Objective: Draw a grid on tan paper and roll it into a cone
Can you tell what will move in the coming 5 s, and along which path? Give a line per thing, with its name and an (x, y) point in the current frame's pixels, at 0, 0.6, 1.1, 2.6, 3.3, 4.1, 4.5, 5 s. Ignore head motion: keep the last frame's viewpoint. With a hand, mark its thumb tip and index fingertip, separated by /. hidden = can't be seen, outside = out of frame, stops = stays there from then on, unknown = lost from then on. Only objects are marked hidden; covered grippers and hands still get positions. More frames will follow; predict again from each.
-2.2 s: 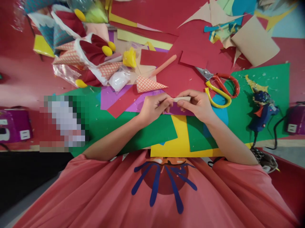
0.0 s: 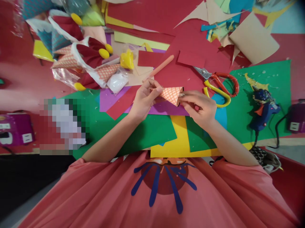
small rolled tan paper cone: (181, 96) hidden hidden hidden (170, 104) (165, 98) (163, 95) (160, 98)
orange checkered paper cone: (173, 95) (176, 96) (177, 95) (178, 85) (171, 106) (175, 109) (162, 92) (159, 97)
flattened roll of tan paper: (254, 39) (254, 39) (254, 39) (254, 39) (254, 39) (254, 39) (254, 39) (250, 33)
left hand: (164, 87)/(159, 88) (163, 89)/(167, 87) (160, 86)/(164, 79) (157, 82)/(153, 85) (175, 111)/(177, 101) (177, 114)/(174, 106) (169, 101)/(166, 91) (167, 104)/(165, 94)
right hand: (182, 101)/(177, 102) (182, 104)/(181, 111) (183, 104)/(178, 106) (192, 99)/(186, 91) (172, 120)/(169, 104) (165, 124)/(167, 111) (213, 82)/(212, 67) (225, 58)/(261, 23)

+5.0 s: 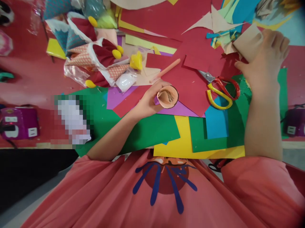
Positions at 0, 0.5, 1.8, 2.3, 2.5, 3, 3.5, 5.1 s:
orange checkered paper cone: (167, 97) (170, 93) (161, 84) stops
flattened roll of tan paper: (250, 43) (244, 47) (199, 100) (184, 102) (181, 103) (202, 104) (206, 118) (205, 114)
square sheet of tan paper: hidden hidden hidden hidden hidden (167, 101) (173, 113) hidden
left hand: (174, 104)/(172, 94) (169, 99)/(168, 88) (182, 108)/(183, 102) (181, 103)/(180, 94) (179, 101)/(174, 91) (158, 84)/(164, 88) (177, 107)/(168, 104) unknown
right hand: (227, 64)/(261, 35) (231, 66)/(256, 38) (204, 102)/(198, 95) (192, 98)/(183, 94) (189, 95)/(182, 94) (212, 94)/(192, 95) (208, 106)/(194, 107) (219, 107)/(204, 104)

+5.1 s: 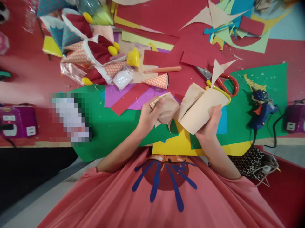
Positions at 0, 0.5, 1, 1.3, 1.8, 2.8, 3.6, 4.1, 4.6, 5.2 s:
orange checkered paper cone: (159, 81) (159, 81) (159, 81) (159, 81) (159, 65) stops
flattened roll of tan paper: (203, 110) (212, 104) (247, 94) (230, 60) (235, 41) (237, 51) stops
square sheet of tan paper: hidden (152, 101) (154, 107) (156, 101) (153, 88) (160, 96) (170, 108) (174, 112) (175, 107) (175, 105)
pointed tan paper scrap: (169, 125) (169, 125) (169, 125) (169, 125) (169, 125) (181, 105) (219, 68) stops
right hand: (217, 103)/(202, 100) (232, 90)/(215, 90) (272, 80)/(249, 83) (226, 54)/(230, 45) (223, 48)/(237, 27) (187, 103)/(189, 109) (181, 120)/(174, 117) (186, 122)/(179, 120) (188, 118)/(185, 118) (188, 114)/(191, 116)

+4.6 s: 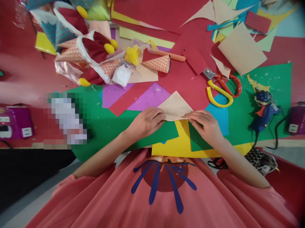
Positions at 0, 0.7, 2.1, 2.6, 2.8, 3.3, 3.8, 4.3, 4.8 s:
square sheet of tan paper: (175, 108) (175, 106) (176, 105) (179, 105) (180, 106) (180, 106) (178, 102) (172, 77) (172, 87)
left hand: (163, 119)/(164, 119) (158, 110)/(154, 113) (158, 108)/(156, 108) (172, 113)/(179, 105) (176, 119)/(180, 101) (176, 120)/(179, 100) (175, 112)/(179, 100) (166, 83)/(178, 87) (171, 90)/(164, 96)
right hand: (189, 119)/(186, 119) (189, 115)/(191, 117) (190, 111)/(193, 117) (190, 111)/(194, 117) (192, 112)/(196, 112) (188, 116)/(186, 112) (184, 109)/(180, 109) (179, 94)/(180, 86) (182, 92)/(186, 94)

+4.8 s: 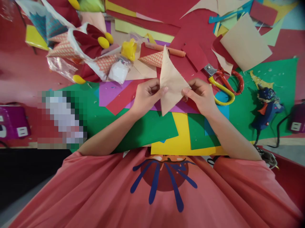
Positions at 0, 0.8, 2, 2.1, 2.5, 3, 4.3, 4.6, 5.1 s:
square sheet of tan paper: (172, 84) (170, 96) (175, 98) (175, 98) (177, 96) (177, 96) (181, 92) stops
left hand: (170, 87)/(163, 93) (165, 82)/(167, 87) (164, 89)/(171, 94) (167, 90)/(171, 95) (173, 96)/(173, 93) (174, 97)/(174, 94) (177, 97)/(177, 88) (175, 93)/(168, 96) (177, 94)/(169, 95)
right hand: (182, 90)/(186, 92) (188, 87)/(186, 86) (191, 83)/(190, 85) (191, 84)/(189, 85) (196, 77)/(191, 84) (192, 80)/(194, 81) (177, 92)/(178, 91) (177, 94)/(178, 89) (177, 95)/(178, 90)

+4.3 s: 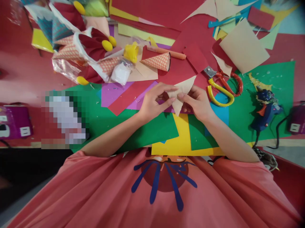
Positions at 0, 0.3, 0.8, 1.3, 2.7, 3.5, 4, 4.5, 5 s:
square sheet of tan paper: (181, 93) (182, 93) (181, 93) (183, 97) (183, 99) (179, 98) (181, 99) (179, 105) (179, 101)
left hand: (177, 98)/(178, 89) (176, 94)/(169, 97) (178, 95)/(169, 96) (174, 96)/(169, 93) (173, 94)/(172, 95) (175, 95)/(166, 92) (177, 99)/(169, 96) (179, 99)/(171, 102) (179, 98)/(171, 105)
right hand: (178, 94)/(178, 93) (178, 95)/(179, 91) (177, 96)/(179, 91) (181, 93)/(184, 90) (184, 92)/(181, 97) (188, 93)/(185, 98) (176, 102)/(178, 94) (176, 100)/(178, 102) (173, 106)/(174, 98)

